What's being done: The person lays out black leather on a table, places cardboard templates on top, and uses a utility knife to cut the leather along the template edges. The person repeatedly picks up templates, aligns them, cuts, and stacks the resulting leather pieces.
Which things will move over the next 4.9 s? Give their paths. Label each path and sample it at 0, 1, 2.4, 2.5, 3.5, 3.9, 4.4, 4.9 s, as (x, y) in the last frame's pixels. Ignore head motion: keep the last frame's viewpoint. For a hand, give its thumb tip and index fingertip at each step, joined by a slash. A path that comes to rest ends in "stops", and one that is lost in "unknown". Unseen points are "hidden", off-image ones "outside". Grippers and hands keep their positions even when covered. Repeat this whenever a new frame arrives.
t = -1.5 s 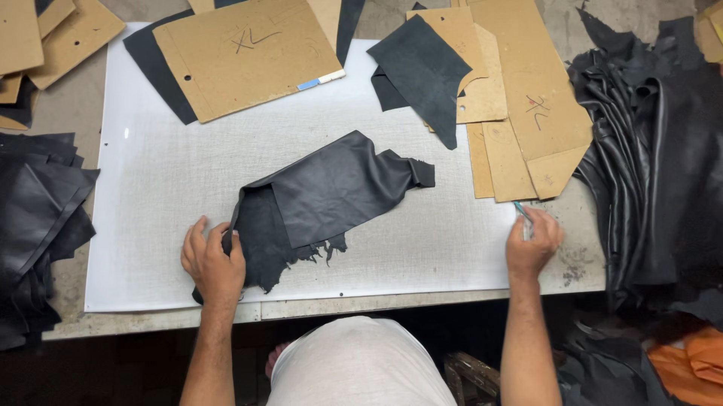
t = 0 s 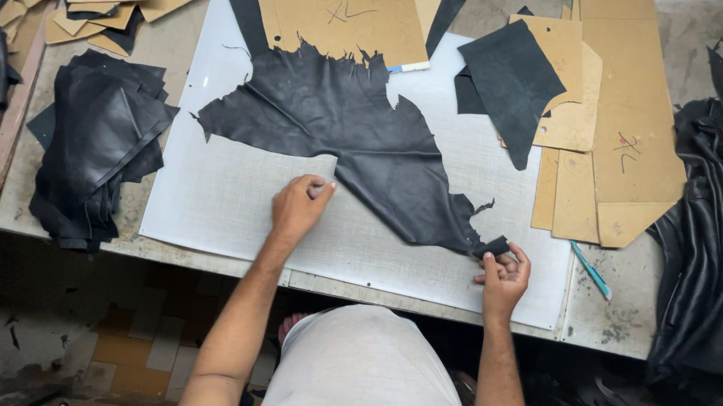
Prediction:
ragged black leather hide: (345, 141) (353, 155) (350, 164) (350, 164) (354, 157) stops
teal utility knife: (591, 271) (591, 271) (591, 271) (591, 271) (589, 264) (611, 267) (525, 125) (524, 112)
curved XL cardboard template: (559, 56) (559, 56) (559, 56) (559, 56) (559, 56) (559, 56) (559, 56) (577, 31)
greenish-black cut leather panel: (511, 81) (511, 81) (511, 81) (511, 81) (511, 81) (511, 81) (511, 81) (508, 67)
left hand: (332, 189)/(321, 187) (341, 223)/(337, 209) (217, 153)/(204, 143) (215, 154)/(199, 143) (436, 284)/(452, 242) (424, 235)/(435, 212) (433, 236)/(442, 202) (434, 235)/(441, 202)
right hand: (489, 255)/(505, 247) (493, 266)/(498, 259) (319, 147)/(328, 108) (313, 154)/(327, 113) (597, 274)/(607, 263) (596, 272)/(612, 262) (502, 130)/(533, 136) (496, 132)/(553, 111)

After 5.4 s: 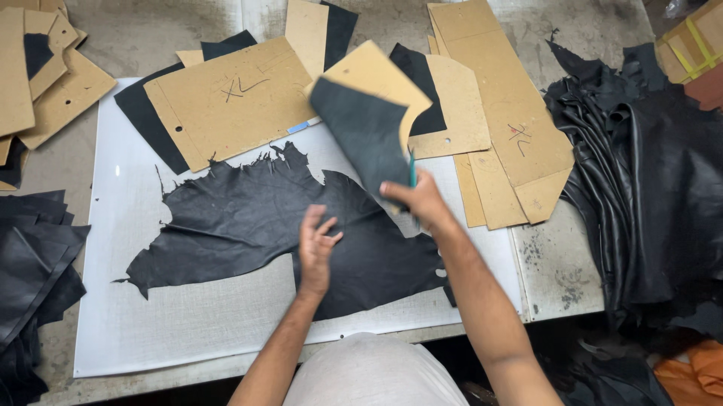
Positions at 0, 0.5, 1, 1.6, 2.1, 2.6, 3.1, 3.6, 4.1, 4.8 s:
teal utility knife: (412, 171) (413, 287) (533, 288) (438, 296) (489, 280) (474, 289) (462, 294) (463, 294) (461, 294) (365, 237)
curved XL cardboard template: (378, 88) (335, 245) (477, 192) (351, 280) (350, 270) (345, 268) (347, 266) (352, 266) stops
greenish-black cut leather panel: (361, 133) (308, 287) (126, 281) (122, 314) stops
left hand: (326, 238)/(314, 208) (259, 274)/(256, 291) (127, 302)/(38, 320) (313, 319)/(303, 303) (317, 320)/(302, 297) (315, 320)/(302, 296) (317, 318)/(303, 294) (320, 314)/(307, 289) (304, 312)/(305, 300) (360, 287)/(335, 250)
right hand: (383, 188)/(386, 178) (394, 290)/(384, 274) (509, 275)/(506, 257) (418, 304)/(417, 285) (458, 283)/(466, 274) (451, 293)/(462, 290) (438, 293)/(441, 279) (442, 291)/(445, 278) (444, 290)/(445, 277) (379, 240)/(372, 229)

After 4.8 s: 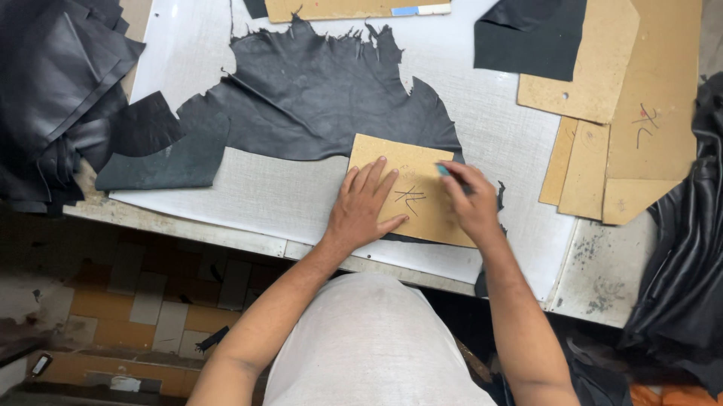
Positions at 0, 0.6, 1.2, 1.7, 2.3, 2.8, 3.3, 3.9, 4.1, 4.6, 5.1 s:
teal utility knife: (444, 171) (450, 155) (454, 163) (464, 216) (476, 278) (533, 341) (362, 185) (355, 225) (353, 240) (392, 245) (391, 249)
small jagged leather offcut: hidden hidden hidden hidden (482, 215) (500, 255) hidden hidden hidden hidden hidden
left hand: (404, 219)/(394, 172) (408, 230)/(393, 172) (406, 231)/(392, 174) (401, 232)/(386, 176) (397, 231)/(383, 176) (383, 198)/(389, 173) (406, 143)/(441, 158) (404, 149)/(436, 163) (417, 158)/(433, 161) (409, 155)/(438, 164) (393, 150)/(432, 163)
right hand: (446, 179)/(442, 165) (396, 149)/(387, 139) (452, 166)/(456, 158) (492, 251)/(490, 238) (476, 265)/(484, 258) (512, 320)/(516, 320) (355, 194)/(367, 171) (339, 207)/(348, 184) (346, 241)/(352, 222) (342, 234)/(340, 222) (498, 260)/(490, 252)

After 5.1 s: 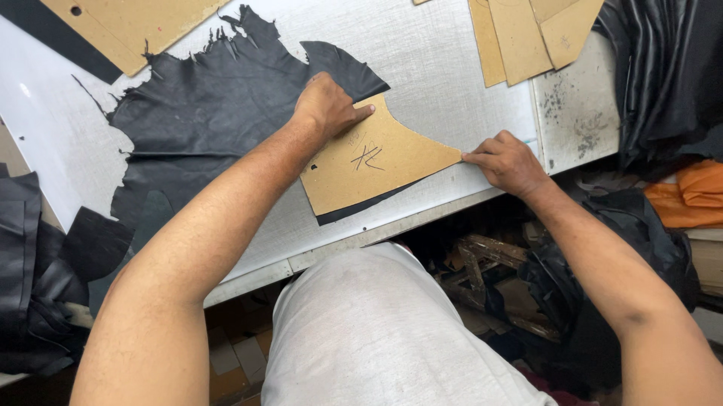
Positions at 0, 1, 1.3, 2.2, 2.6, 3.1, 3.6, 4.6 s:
teal utility knife: (378, 210) (382, 216) (429, 226) (494, 163) (490, 166) (562, 136) (353, 196) (416, 173)
curved XL cardboard template: (367, 158) (131, 53) outside stops
greenish-black cut leather panel: (113, 242) (113, 242) (113, 242) (156, 251) (321, 150) (317, 158) (290, 140) (11, 171)
black cut leather panel with curved edge: hidden (367, 150) (367, 150) (383, 153) (412, 152) (462, 137) (358, 163) (57, 207)
left hand: (326, 120)/(369, 108) (56, 108)/(14, 97) outside (122, 258)/(111, 231) (249, 154)/(237, 157) (252, 173)/(220, 168) (268, 176)/(248, 162) outside
right hand: (475, 160)/(464, 158) (368, 216)/(363, 202) (417, 235)/(419, 229) (475, 160)/(483, 147) (464, 160)/(482, 145) (536, 130)/(536, 121) (342, 212)/(333, 177) (388, 152)/(390, 139)

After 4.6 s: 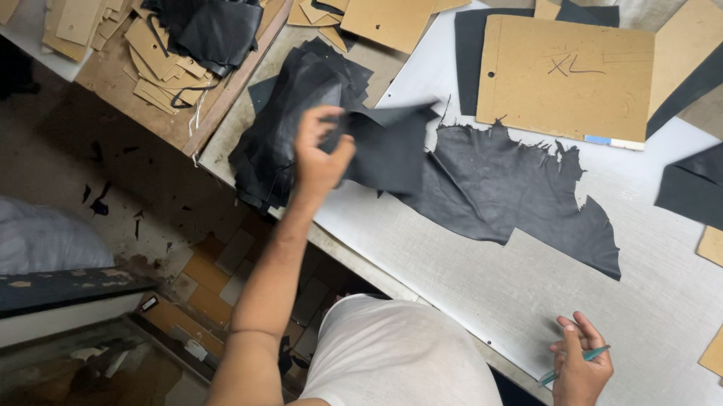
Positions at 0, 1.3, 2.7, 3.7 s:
ragged black leather hide: (514, 192) (508, 256) stops
teal utility knife: (574, 364) (623, 354) (664, 396) (667, 398)
black cut leather panel with curved edge: (386, 152) (311, 119) stops
large rectangular XL cardboard template with blue tape: (565, 79) (565, 79) (565, 79) (614, 69)
left hand: (348, 141)/(338, 113) (485, 254)/(500, 246) (503, 306)/(501, 295) (532, 53)/(527, 58)
right hand: (568, 325)/(575, 317) (602, 328)/(609, 341) (673, 369)/(682, 363) (689, 387)/(684, 370)

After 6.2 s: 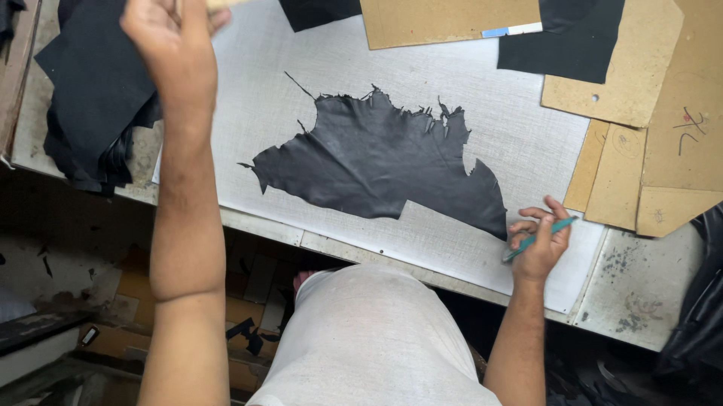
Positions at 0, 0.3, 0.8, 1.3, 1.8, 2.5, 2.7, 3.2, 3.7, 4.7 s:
teal utility knife: (539, 238) (475, 222) (456, 194) (460, 213) (396, 199) (368, 184) (366, 181) (462, 209) (461, 207) (425, 143)
small trapezoid cardboard template: hidden (397, 164) (370, 162) (381, 164) (389, 168) (388, 163) stops
right hand: (547, 212)/(544, 198) (464, 199)/(465, 181) (430, 190)/(438, 174) (443, 203)/(445, 193) (389, 201)/(389, 172) (347, 203)/(359, 157) (347, 203)/(359, 156) (441, 204)/(447, 190) (441, 200)/(446, 189) (427, 152)/(426, 140)

